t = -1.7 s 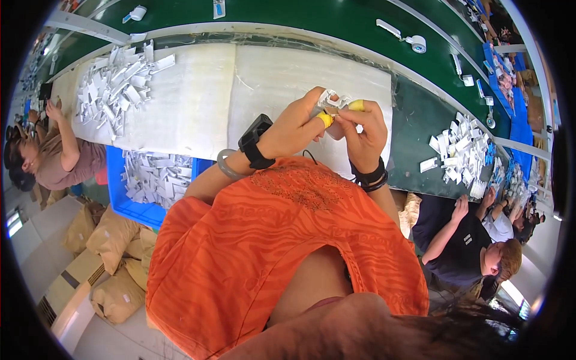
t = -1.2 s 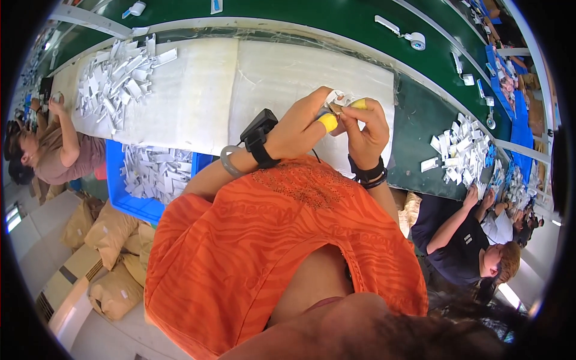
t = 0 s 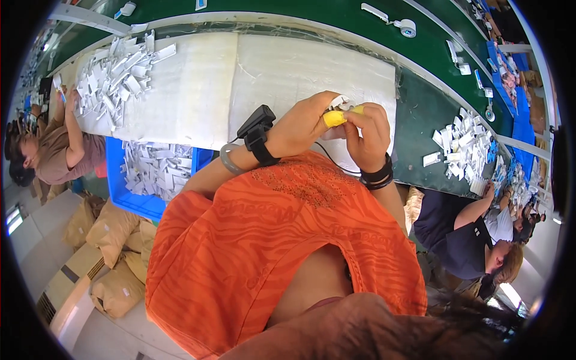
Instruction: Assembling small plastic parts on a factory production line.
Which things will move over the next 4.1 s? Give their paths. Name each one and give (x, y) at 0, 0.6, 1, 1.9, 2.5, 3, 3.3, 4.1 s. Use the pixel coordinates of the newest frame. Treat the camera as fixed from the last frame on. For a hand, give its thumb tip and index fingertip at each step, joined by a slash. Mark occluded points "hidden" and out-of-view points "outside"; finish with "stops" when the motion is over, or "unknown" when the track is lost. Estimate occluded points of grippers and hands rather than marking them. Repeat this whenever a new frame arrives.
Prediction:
white handheld mini fan with blue battery: (339, 110) (341, 111) (350, 94) (363, 19) (332, 17) (326, 17) (324, 11) outside
left hand: (333, 113)/(344, 102) (335, 113)/(338, 108) (344, 94)/(345, 87) (333, 33)/(333, 32) (312, 32)/(314, 34) (307, 28)/(309, 33) (307, 21)/(309, 26) (288, 10)/(291, 14)
right hand: (345, 118)/(347, 113) (342, 119)/(346, 108) (350, 91)/(341, 78) (364, 42)/(384, 18) (336, 37)/(349, 15) (329, 33)/(339, 15) (328, 27)/(338, 9) (309, 9)/outside

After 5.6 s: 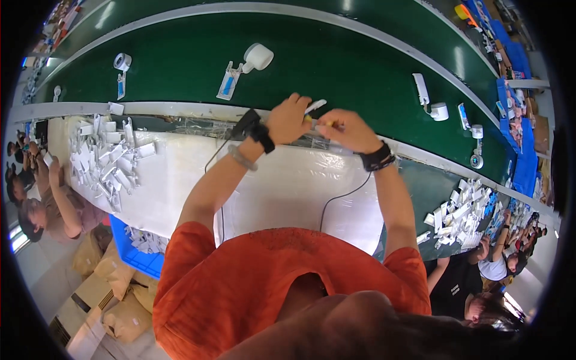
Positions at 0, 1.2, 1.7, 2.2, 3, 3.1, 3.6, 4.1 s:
white handheld mini fan with blue battery: (314, 115) (320, 237) (320, 255) (323, 263) (322, 267) (321, 267) (332, 270) (320, 248)
left hand: (307, 121)/(308, 103) (313, 232)/(324, 216) (312, 256)/(325, 234) (312, 261)/(329, 242) (317, 258)/(324, 240) (316, 255)/(327, 240) (324, 258)/(333, 244) (299, 242)/(298, 225)
right hand: (321, 130)/(321, 127) (333, 236)/(335, 230) (331, 251)/(333, 255) (327, 253)/(335, 259) (330, 254)/(334, 259) (329, 253)/(333, 259) (342, 248)/(359, 234) (327, 233)/(343, 210)

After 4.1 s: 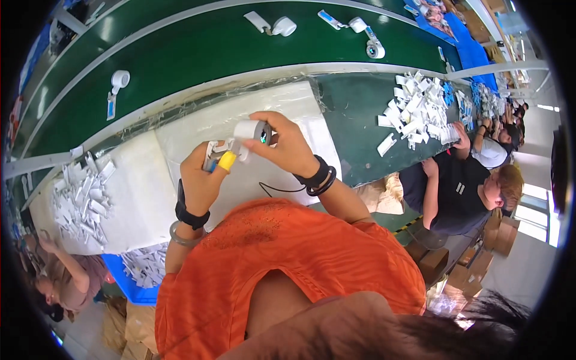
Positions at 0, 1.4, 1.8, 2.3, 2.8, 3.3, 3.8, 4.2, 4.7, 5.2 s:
white handheld mini fan with blue battery: (236, 142) (214, 154) (196, 70) (165, 45) (120, 99) stops
white handheld mini fan with blue battery: (271, 27) (271, 27) (271, 27) (239, 25) (221, 108) (218, 141) (216, 144) (220, 144) (222, 146) (225, 144)
left hand: (231, 160)/(224, 147) (225, 152)/(228, 145) (202, 87)/(206, 88) (180, 86)/(169, 70) (241, 140)/(247, 114) (235, 134)/(244, 129) (237, 148)/(246, 126) (241, 150)/(250, 128) (250, 149)/(249, 134) (240, 142)/(246, 132)
right hand: (251, 141)/(255, 115) (250, 135)/(262, 107) (228, 79)/(237, 64) (247, 40)/(247, 39) (250, 127)/(248, 126) (267, 132)/(263, 126) (255, 140)/(254, 134) stops

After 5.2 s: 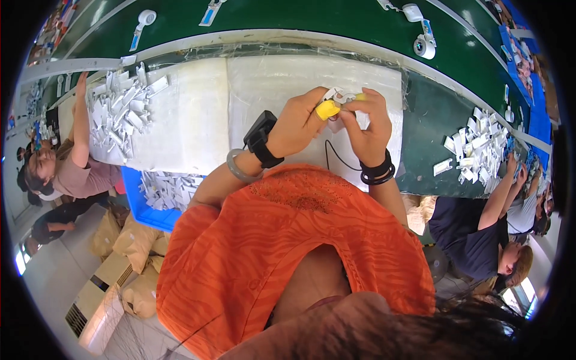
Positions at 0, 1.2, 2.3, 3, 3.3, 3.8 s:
white handheld mini fan with blue battery: (337, 106) (330, 97) (314, 57) outside stops
white handheld mini fan with blue battery: (400, 9) (400, 9) (400, 9) outside (347, 40) (364, 106)
left hand: (328, 105)/(336, 97) (313, 102)/(313, 94) (299, 52)/(301, 52) (268, 27)/(256, 4) (303, 54)/(306, 31) (311, 102)/(320, 90)
right hand: (342, 112)/(347, 105) (333, 105)/(349, 79) (334, 63)/(344, 46) (352, 6)/(354, 5) (317, 46)/(312, 46) (335, 111)/(338, 105)

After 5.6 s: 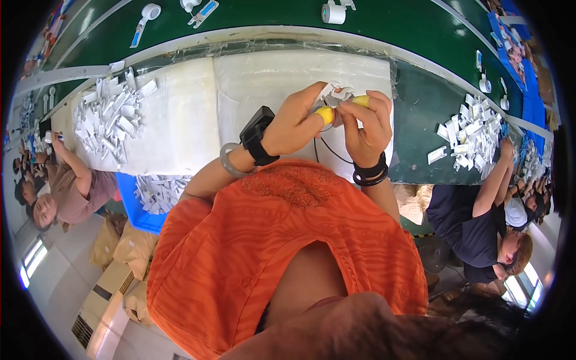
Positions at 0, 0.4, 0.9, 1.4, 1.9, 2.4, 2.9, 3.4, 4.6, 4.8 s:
white handheld mini fan with blue battery: (331, 103) (334, 108) (331, 108) (332, 101) (324, 99) (324, 97) (324, 99) (323, 100) (326, 33) (324, 8)
white handheld mini fan with blue battery: (337, 10) (337, 10) (337, 10) (337, 10) (337, 10) (337, 10) (337, 10) (337, 10) (337, 10) outside
left hand: (323, 112)/(338, 97) (337, 118)/(345, 97) (328, 112)/(338, 99) (330, 112)/(334, 100) (305, 106)/(301, 96) (305, 104)/(302, 95) (302, 105)/(301, 98) (304, 108)/(303, 99) (257, 27)/(241, 16) (263, 15)/(240, 4)
right hand: (337, 109)/(343, 104) (343, 113)/(346, 110) (338, 114)/(341, 111) (337, 97)/(330, 79) (325, 99)/(347, 74) (328, 97)/(346, 73) (328, 98)/(345, 75) (328, 99)/(345, 75) (331, 28)/(347, 21) (334, 22)/(352, 14)

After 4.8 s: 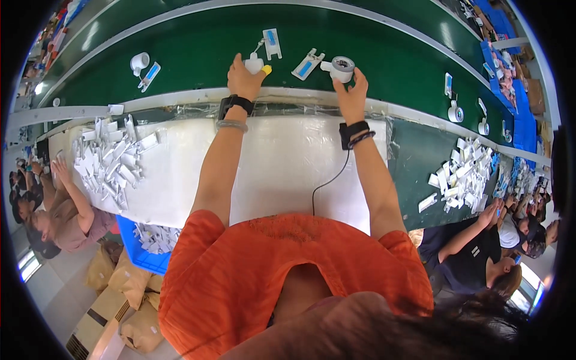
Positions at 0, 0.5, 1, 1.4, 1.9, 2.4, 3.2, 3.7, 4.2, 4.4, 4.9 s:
white handheld mini fan with blue battery: (325, 67) (304, 69) stops
white handheld mini fan with blue battery: (260, 55) (338, 131) (389, 262) (388, 310) (382, 320) (322, 221) (322, 206) (325, 206) (325, 203) (327, 203) (332, 203)
left hand: (264, 70)/(240, 56) (293, 149)/(293, 127) (287, 187)/(302, 161) (293, 197)/(303, 174) (295, 192)/(300, 173) (309, 183)/(317, 170) (316, 200)/(327, 183) (317, 203)/(328, 185) (324, 204)/(328, 188) (324, 201)/(327, 186) (329, 202)/(332, 190)
right hand: (334, 81)/(352, 71) (297, 117)/(290, 118) (301, 182)/(301, 178) (307, 205)/(302, 196) (306, 209)/(304, 200) (336, 191)/(339, 184) (332, 196)/(335, 195) (330, 195)/(334, 193) (331, 195)/(334, 194) (333, 196)/(335, 195) (349, 180)/(348, 161)

